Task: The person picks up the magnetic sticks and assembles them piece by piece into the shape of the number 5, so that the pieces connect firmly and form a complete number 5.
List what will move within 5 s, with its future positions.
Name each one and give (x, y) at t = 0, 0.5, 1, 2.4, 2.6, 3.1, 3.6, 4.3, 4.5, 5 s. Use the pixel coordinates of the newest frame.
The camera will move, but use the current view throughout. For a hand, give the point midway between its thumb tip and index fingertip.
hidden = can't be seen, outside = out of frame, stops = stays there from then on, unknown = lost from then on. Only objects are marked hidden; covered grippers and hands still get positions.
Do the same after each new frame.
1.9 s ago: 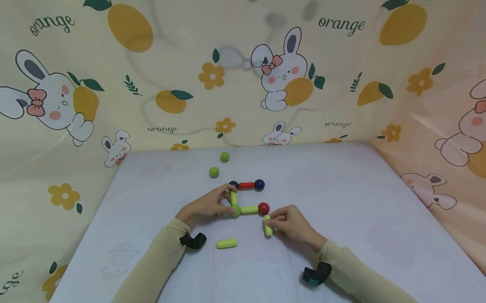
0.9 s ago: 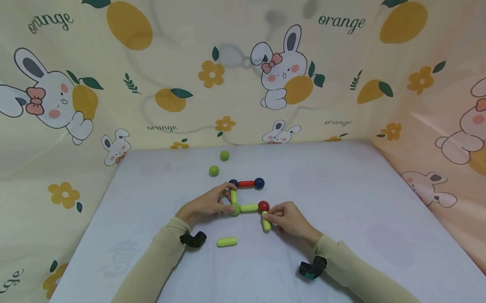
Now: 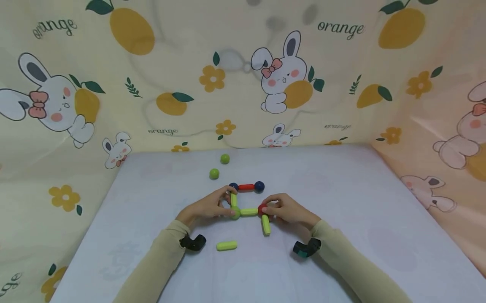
green magnetic ball: (214, 174) (214, 174) (214, 174) (210, 176) (209, 178) (215, 186) (235, 201) (256, 225) (260, 234) (264, 245)
left hand: (240, 203) (240, 204) (240, 203) (215, 176) (213, 179) (222, 186) (242, 202) (262, 227) (267, 237) (272, 245)

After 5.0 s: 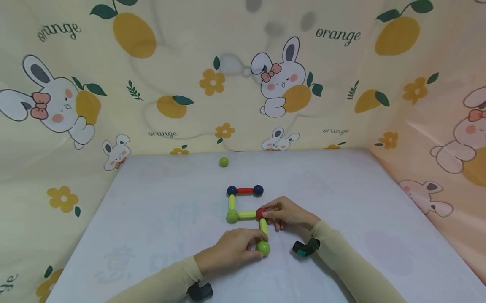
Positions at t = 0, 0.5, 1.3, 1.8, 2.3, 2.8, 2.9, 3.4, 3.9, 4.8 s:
lime green magnetic stick: (225, 249) (225, 249) (225, 249) (225, 249) (225, 249) (225, 249) (225, 249) (225, 249) (227, 247) (250, 245)
left hand: (270, 248) (272, 246) (273, 240) (257, 216) (241, 200) (231, 190) (231, 190) (229, 230) (232, 247) (255, 246)

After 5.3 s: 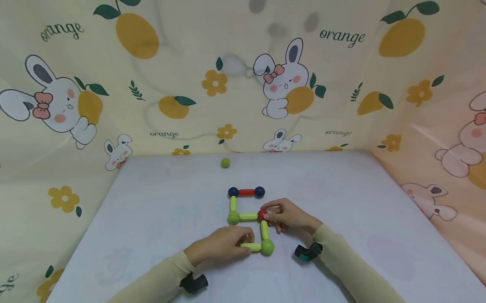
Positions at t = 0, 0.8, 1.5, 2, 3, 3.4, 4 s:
left hand: (256, 248) (256, 248) (256, 249) (255, 249) (236, 200) (227, 182) (229, 164)
right hand: (265, 213) (274, 229) (270, 245) stops

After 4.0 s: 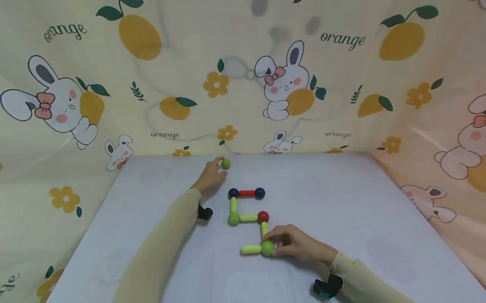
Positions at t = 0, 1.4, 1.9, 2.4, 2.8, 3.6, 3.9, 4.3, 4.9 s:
green magnetic ball: (226, 164) (213, 181) (210, 189) (218, 203) (227, 222) (235, 248) stops
left hand: (230, 165) (221, 181) (220, 188) (228, 203) (236, 223) (244, 250) stops

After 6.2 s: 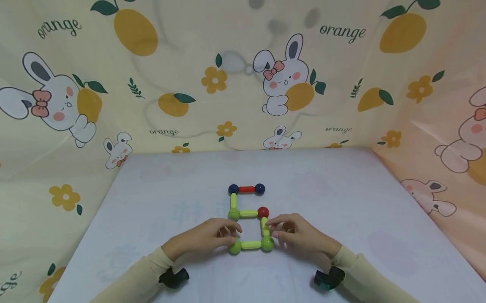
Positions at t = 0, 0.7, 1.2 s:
left hand: (244, 237) (245, 204) (241, 182)
right hand: (273, 229) (274, 195) (272, 176)

